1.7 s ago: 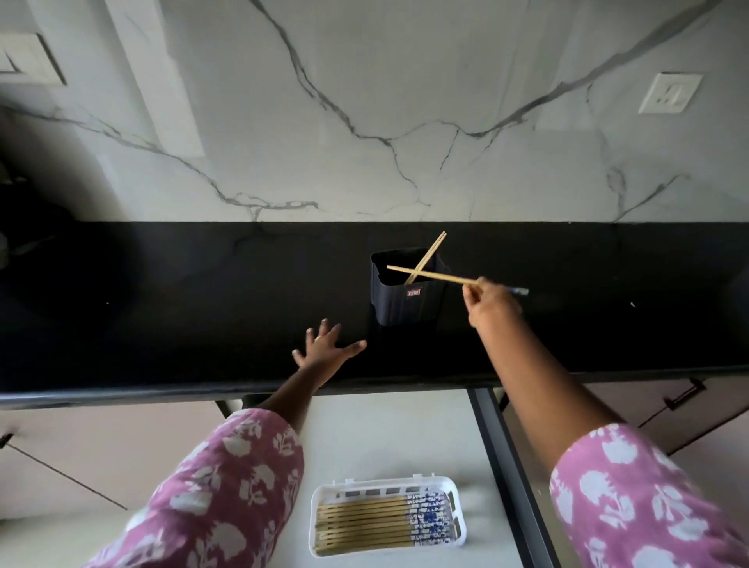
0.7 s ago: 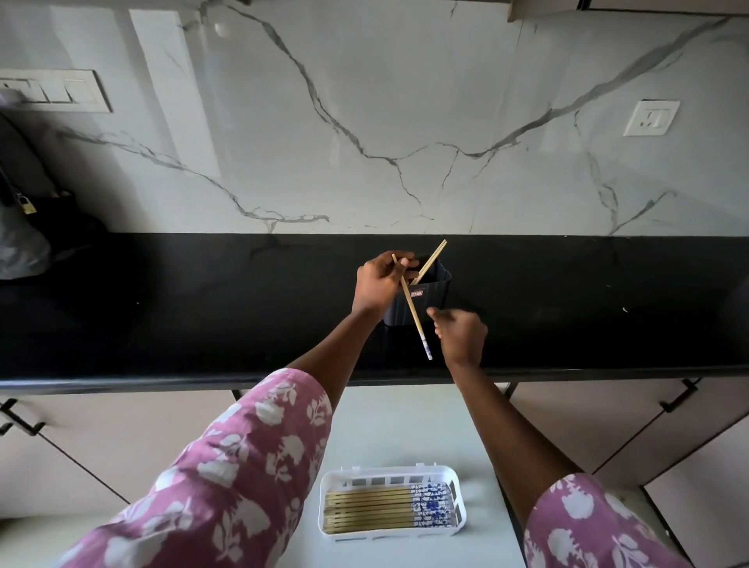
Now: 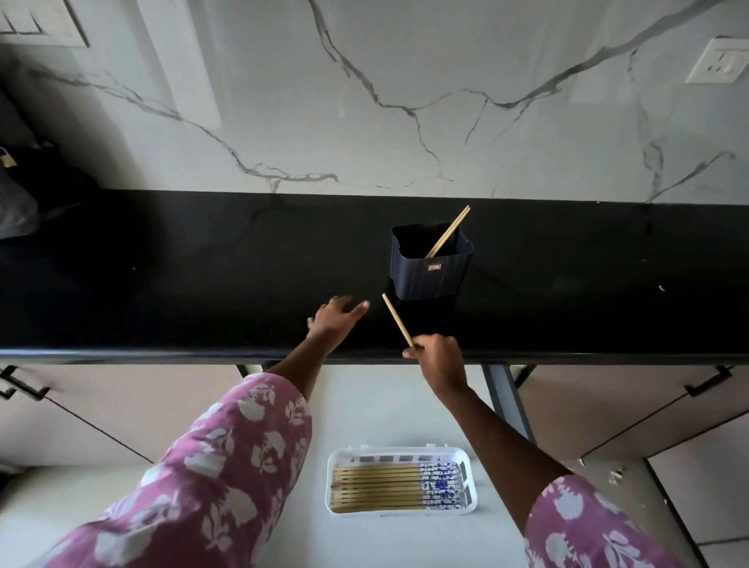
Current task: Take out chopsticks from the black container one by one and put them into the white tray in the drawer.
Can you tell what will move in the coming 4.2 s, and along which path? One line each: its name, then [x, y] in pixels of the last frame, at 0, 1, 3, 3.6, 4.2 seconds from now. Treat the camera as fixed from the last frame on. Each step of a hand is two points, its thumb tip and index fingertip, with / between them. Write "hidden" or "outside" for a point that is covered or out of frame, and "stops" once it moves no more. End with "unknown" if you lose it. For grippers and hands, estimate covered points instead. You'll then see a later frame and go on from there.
wooden chopstick with blue-patterned end: [408, 340] [386, 471] hidden hidden hidden
wooden chopstick with blue-patterned end: [440, 241] [440, 241] [437, 242] [479, 188] [422, 284]
left hand: [365, 301]/[349, 298] [360, 330]/[331, 305] [362, 339]/[329, 302] stops
right hand: [405, 352]/[409, 350] [401, 472]/[395, 478] [447, 231]/[450, 233] [476, 184]/[476, 185] [414, 297]/[416, 291]

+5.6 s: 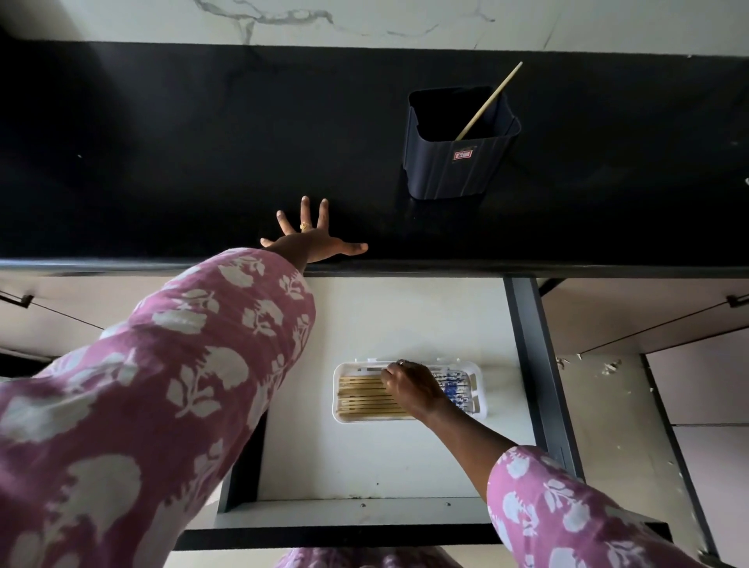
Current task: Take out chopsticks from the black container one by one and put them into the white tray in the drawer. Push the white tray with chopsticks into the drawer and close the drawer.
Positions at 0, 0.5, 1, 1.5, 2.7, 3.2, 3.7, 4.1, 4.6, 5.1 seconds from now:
wooden chopstick with blue-patterned end: [475, 118] [475, 118] [475, 118] [461, 106] [418, 198] [390, 390] [398, 391] hidden hidden hidden
left hand: [370, 251]/[328, 206] [370, 251]/[329, 208] [366, 248]/[325, 205] [368, 249]/[326, 203] [369, 254]/[327, 211] [369, 254]/[326, 209] [369, 253]/[328, 207] [357, 248]/[326, 207] [334, 389]/[327, 383] [331, 411]/[346, 405]
right hand: [399, 408]/[402, 409] [434, 268]/[418, 270] [491, 100]/[499, 95] [473, 88]/[470, 94] [422, 202]/[422, 194] [383, 389]/[387, 394] [385, 386]/[404, 405] [431, 395]/[419, 402] [481, 399]/[483, 406] [480, 409]/[479, 403]

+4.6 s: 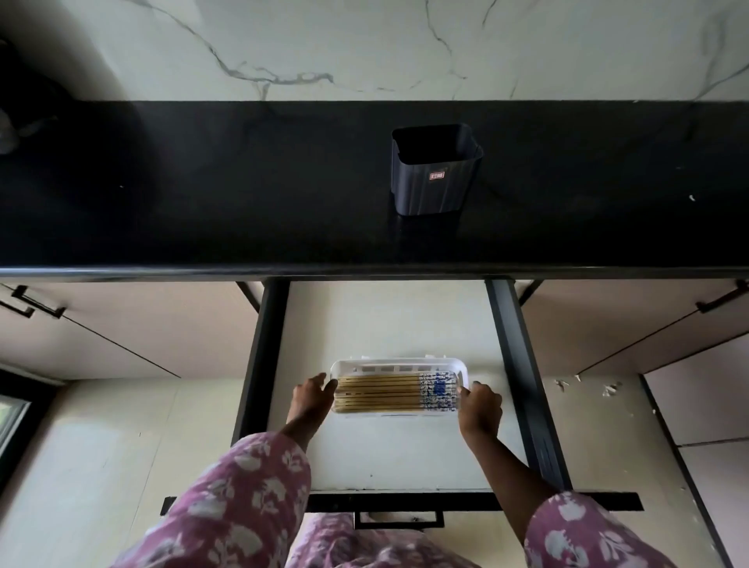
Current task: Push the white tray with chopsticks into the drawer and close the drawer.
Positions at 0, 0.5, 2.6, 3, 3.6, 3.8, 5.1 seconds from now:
black ribbed plastic container: [433, 170] [433, 170] [433, 170] [433, 170] [433, 170] [433, 170] [394, 169]
white plastic tray of chopsticks: [398, 388] [399, 381] [393, 292] [393, 292] hidden hidden hidden
kitchen drawer with black sides: [394, 392] [394, 392] [392, 346] [392, 313] [393, 293] stops
left hand: [332, 380]/[326, 378] [328, 401]/[343, 397] [341, 358]/[301, 386] [325, 318]/[302, 339] [318, 284]/[298, 271] [329, 220]/[305, 207] [354, 153]/[354, 153]

